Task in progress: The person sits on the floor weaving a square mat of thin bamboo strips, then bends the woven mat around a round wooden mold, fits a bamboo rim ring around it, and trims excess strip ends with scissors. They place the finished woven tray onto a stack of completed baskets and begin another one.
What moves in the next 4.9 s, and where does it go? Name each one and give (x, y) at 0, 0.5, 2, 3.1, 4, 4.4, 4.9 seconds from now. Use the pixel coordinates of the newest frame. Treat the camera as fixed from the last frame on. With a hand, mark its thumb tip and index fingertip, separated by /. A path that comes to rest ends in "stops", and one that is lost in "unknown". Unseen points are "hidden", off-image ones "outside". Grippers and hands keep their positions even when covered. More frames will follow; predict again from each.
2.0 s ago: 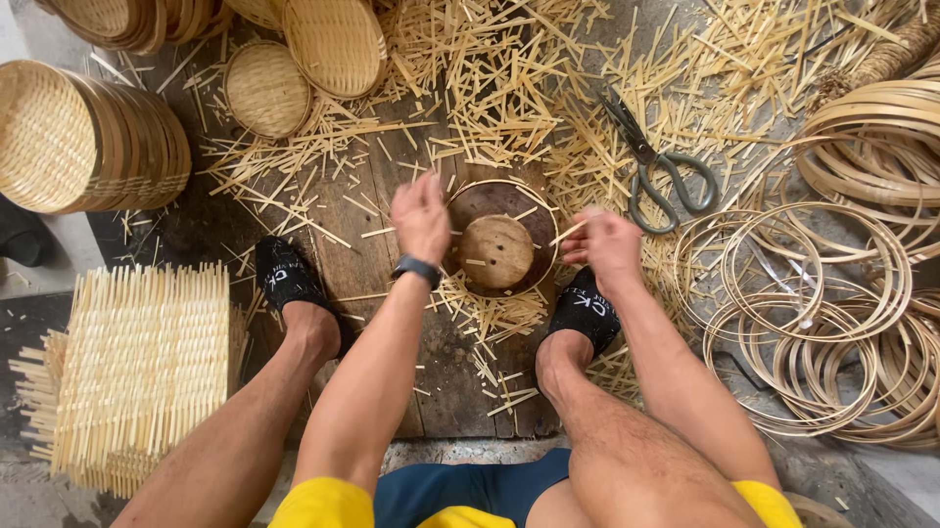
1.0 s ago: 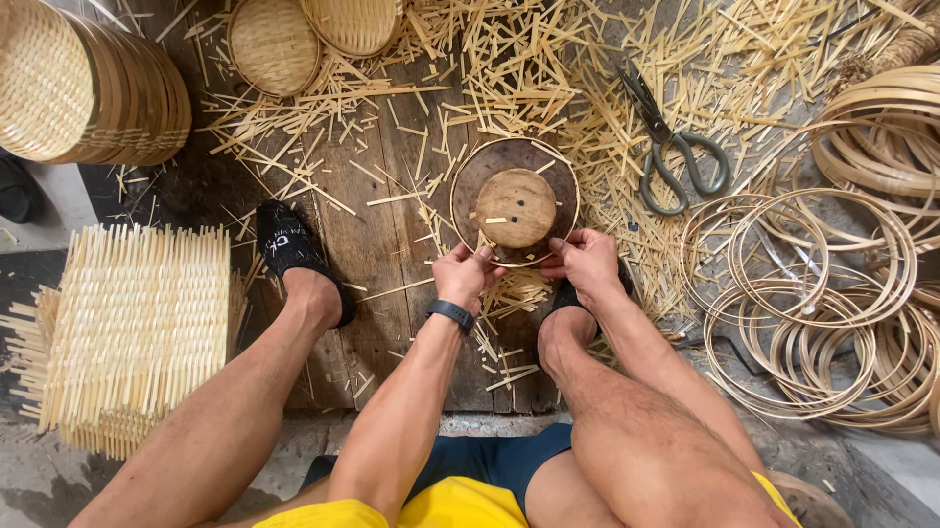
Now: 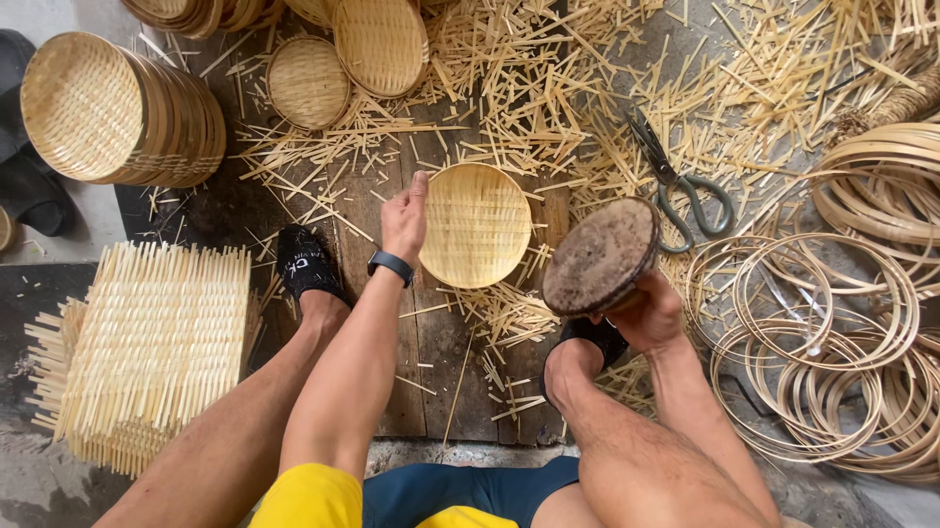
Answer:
round wooden mold: (602, 258) (576, 280) (595, 266) (518, 197) hidden hidden hidden
round woven bamboo tray: (473, 224) (474, 175) (56, 72) (64, 95) stops
woven bamboo mat (tray base): (162, 339) (162, 339) (162, 339) (132, 325) (436, 212) (498, 225) (496, 219)
left hand: (422, 173)/(423, 188) (484, 252)/(496, 227) (125, 123)/(125, 105) (265, 261)/(195, 222) (434, 279)/(451, 240) (445, 233)/(409, 198) (440, 216)/(390, 186)
right hand: (636, 276)/(601, 261) (642, 301)/(589, 269) (653, 269)/(619, 241) (552, 220)/(539, 197) (627, 197)/(569, 205) (551, 224)/(560, 210) (548, 223)/(558, 212)

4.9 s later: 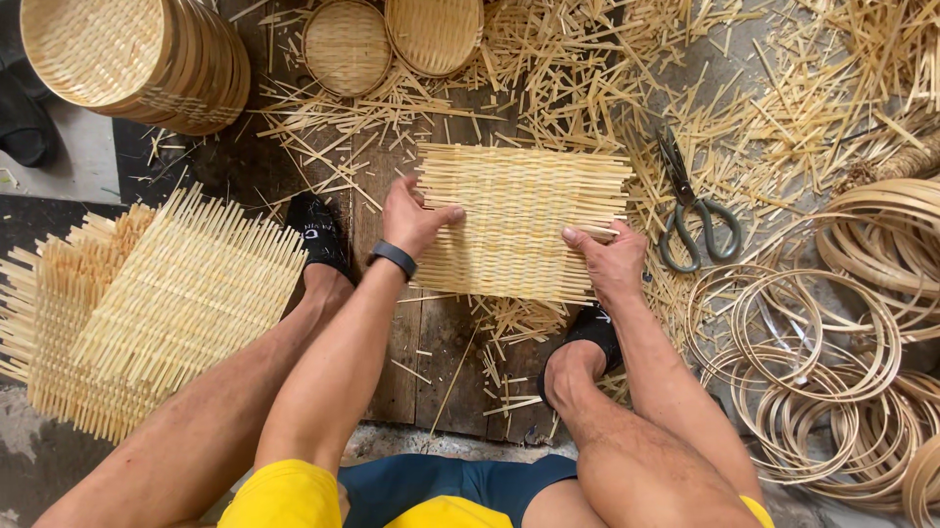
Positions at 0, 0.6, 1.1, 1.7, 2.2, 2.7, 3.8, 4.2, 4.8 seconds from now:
bamboo rim ring: hidden hidden hidden outside (889, 252) (621, 374) (531, 227) (543, 265) (515, 218)
left hand: (458, 211)/(411, 175) (486, 294)/(519, 241) (479, 302)/(513, 247) (493, 295)/(517, 232) (775, 261)/(794, 224) (581, 165)/(587, 262) (450, 137)/(450, 178) (477, 177)/(488, 211) (457, 202)/(453, 191)
right hand: (566, 233)/(577, 224) (561, 239)/(570, 229) (674, 270)/(700, 261) (913, 368)/(928, 373) (733, 338)/(754, 309) (574, 276)/(579, 254) (656, 145)/(650, 203) (625, 167)/(644, 218) (578, 220)/(584, 209)

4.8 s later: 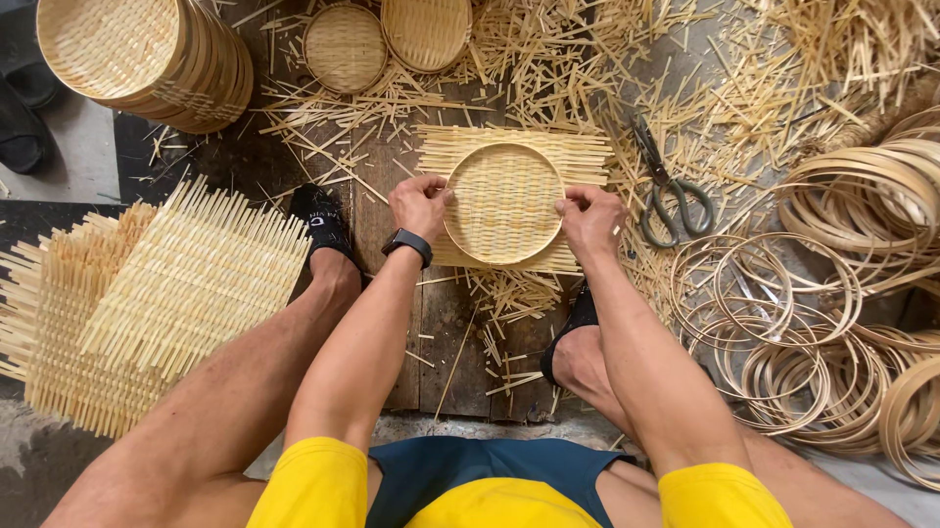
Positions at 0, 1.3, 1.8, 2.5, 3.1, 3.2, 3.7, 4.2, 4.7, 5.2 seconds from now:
round wooden mold: hidden hidden hidden hidden hidden hidden (513, 192) (519, 190) (526, 202) (523, 219)
woven bamboo mat (tray base): (508, 201) (498, 215) (511, 208) (525, 207) (509, 216) (506, 213) (516, 195) (518, 194) (530, 206) (527, 217)
bamboo rim ring: (504, 204) (488, 220) (484, 222) (501, 227) (507, 218) (505, 213) (511, 203) (518, 193) (524, 204) (521, 219)
large dark scissors: (662, 182) (662, 182) (662, 182) (662, 182) (662, 182) (662, 182) (662, 182) (655, 191) (609, 214) (608, 210)
left hand: (450, 191)/(445, 181) (433, 201)/(423, 199) (454, 177)/(448, 163) (490, 165)/(496, 156) (510, 155)/(505, 155) (515, 178)/(505, 157) (506, 257)/(515, 238) (540, 229)/(535, 163) (558, 243)/(532, 171) (533, 256)/(537, 187)
right hand: (562, 203)/(567, 193) (542, 221)/(549, 222) (517, 226)/(522, 224) (482, 240)/(469, 213) (561, 126)/(543, 133) (612, 114)/(587, 128) (679, 231)/(686, 225) (641, 238)/(652, 227) (606, 242)/(638, 228) (628, 225)/(627, 216)

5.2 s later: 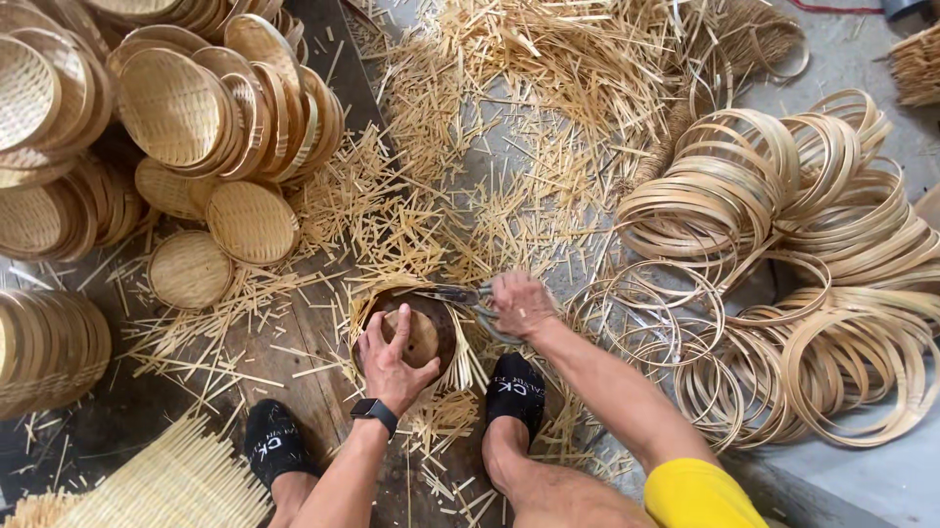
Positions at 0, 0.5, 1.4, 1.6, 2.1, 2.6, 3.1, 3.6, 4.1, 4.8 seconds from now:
large dark scissors: (477, 298) (479, 297) (468, 291) (454, 291) (470, 292) (479, 289) (462, 298) (471, 292) (464, 288) (498, 247)
left hand: (434, 364)/(407, 305) (427, 364)/(391, 305) (412, 384)/(423, 319) (395, 387)/(424, 324) (413, 372)/(401, 308) (425, 351)/(387, 295) (412, 369)/(413, 302) (431, 365)/(411, 297) (427, 371)/(431, 309) (446, 364)/(427, 310)
right hand: (509, 296)/(506, 289) (501, 298)/(508, 291) (492, 294)/(502, 277) (486, 293)/(489, 282) (502, 285)/(500, 282) (494, 298)/(504, 276) (477, 301)/(498, 274) (501, 287)/(497, 273) (497, 275)/(503, 279) (515, 271)/(530, 269)

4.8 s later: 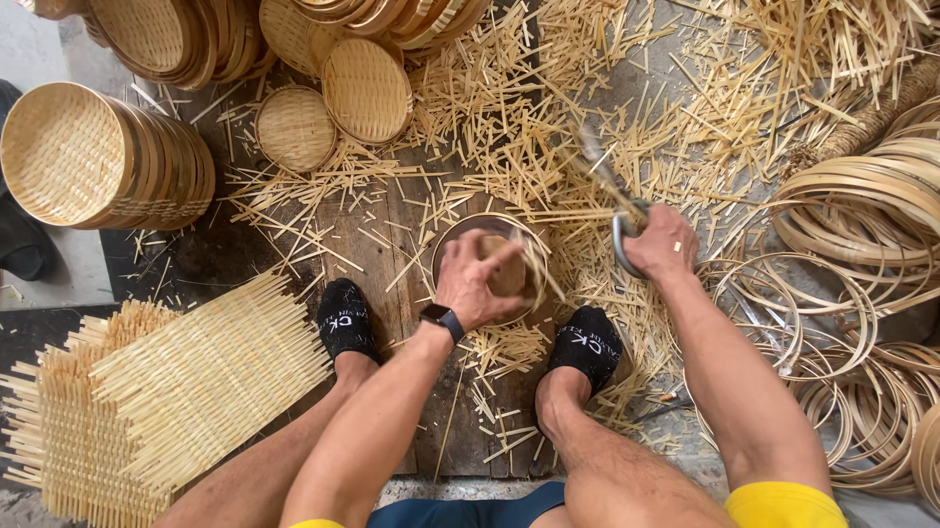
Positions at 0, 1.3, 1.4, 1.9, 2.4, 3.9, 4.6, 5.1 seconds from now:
woven bamboo mat (tray base): (489, 270) (498, 275) (501, 275) (509, 261) (497, 261) (400, 194) (383, 180) (379, 183)
bamboo rim ring: (489, 270) (496, 274) (499, 274) (507, 259) (497, 257) hidden hidden hidden
large dark scissors: (617, 195) (641, 204) stops
left hand: (527, 307)/(523, 245) (448, 258)/(437, 253) (453, 264)/(447, 258) (474, 301)/(470, 289) (460, 279)/(460, 258) (419, 245)/(434, 229) (392, 242)/(403, 229) (416, 244)/(427, 220)
right hand: (623, 227)/(641, 229) (557, 266)/(561, 260) (547, 279)/(551, 274) (545, 293)/(543, 294) (543, 271)/(559, 258) (548, 286)/(523, 265) (580, 267)/(557, 281) (574, 266)/(548, 262)

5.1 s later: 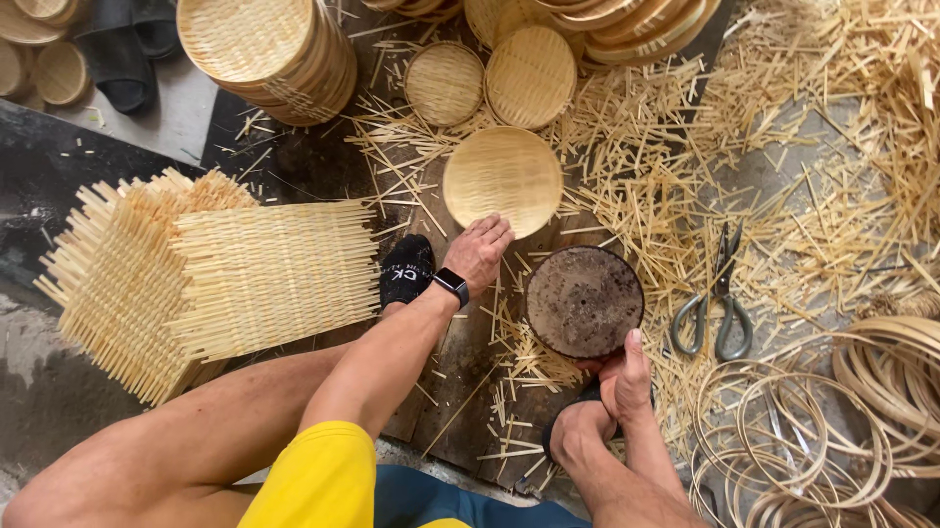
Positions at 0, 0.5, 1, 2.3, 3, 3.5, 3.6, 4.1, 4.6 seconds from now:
round wooden mold: (585, 302) (581, 295) (582, 296) (578, 330) hidden hidden hidden hidden hidden
woven bamboo mat (tray base): (502, 182) outside outside (246, 39) (246, 39) (246, 39) (246, 39) hidden hidden
square woven bamboo mat: (276, 280) (276, 280) (276, 280) (561, 234) (578, 295) (561, 285) (561, 283) (553, 287) (555, 291)
left hand: (494, 247)/(514, 230) (266, 59)/(286, 51) (273, 86)/(285, 61) (529, 295)/(550, 299) (515, 273)/(510, 259) (517, 273)/(523, 217) (518, 321)/(571, 279) (517, 325)/(554, 304) (513, 350)/(550, 311)
right hand: (637, 330)/(608, 315) (639, 324)/(613, 309) (642, 325)/(616, 310) (708, 323)/(652, 308) (624, 324)/(626, 310) (606, 308)/(608, 298) (606, 310)/(609, 299) (640, 332)/(650, 326) (752, 483)/(754, 480)

